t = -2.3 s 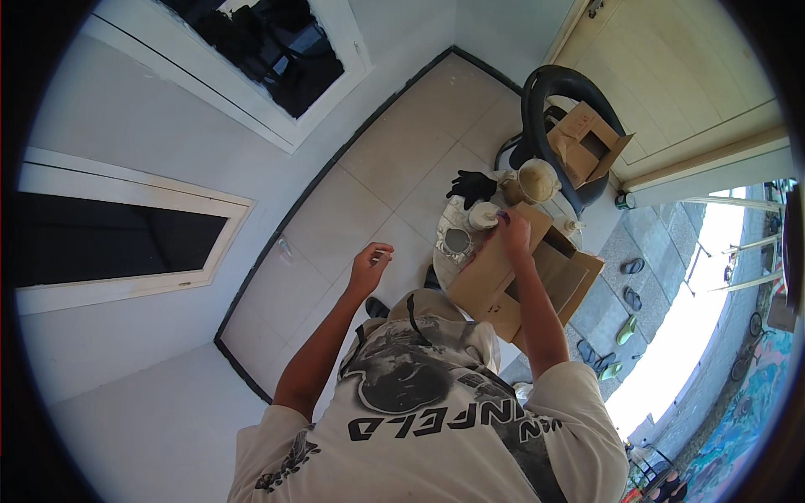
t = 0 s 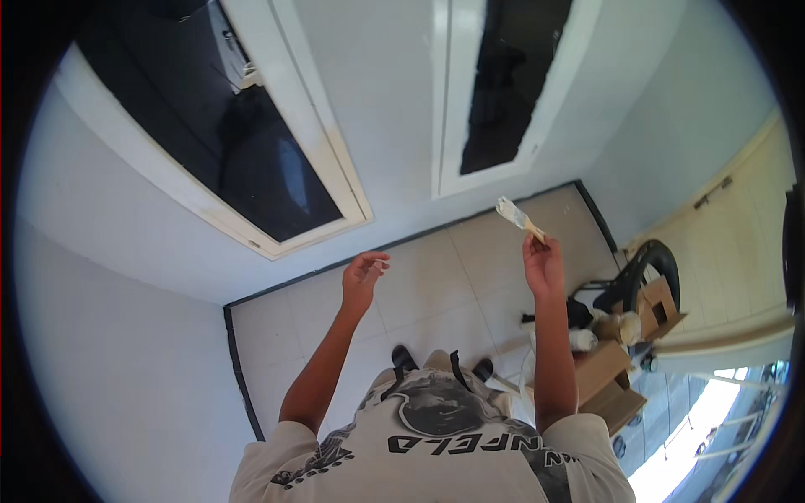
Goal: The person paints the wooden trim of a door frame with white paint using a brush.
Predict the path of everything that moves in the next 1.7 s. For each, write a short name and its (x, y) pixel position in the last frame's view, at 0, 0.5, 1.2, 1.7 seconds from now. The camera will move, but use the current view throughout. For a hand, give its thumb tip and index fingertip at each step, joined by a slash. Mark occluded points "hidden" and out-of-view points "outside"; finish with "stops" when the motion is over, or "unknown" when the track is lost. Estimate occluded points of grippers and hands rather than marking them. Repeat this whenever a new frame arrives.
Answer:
wooden-handled paintbrush: (526, 224) (378, 115) (324, 70) (334, 111)
left hand: (375, 258)/(380, 253) (304, 241)/(305, 233) (290, 203)/(291, 195) (276, 194)/(277, 187)
right hand: (546, 235)/(539, 231) (408, 109)/(401, 110) (344, 55)/(339, 56) (344, 104)/(346, 104)

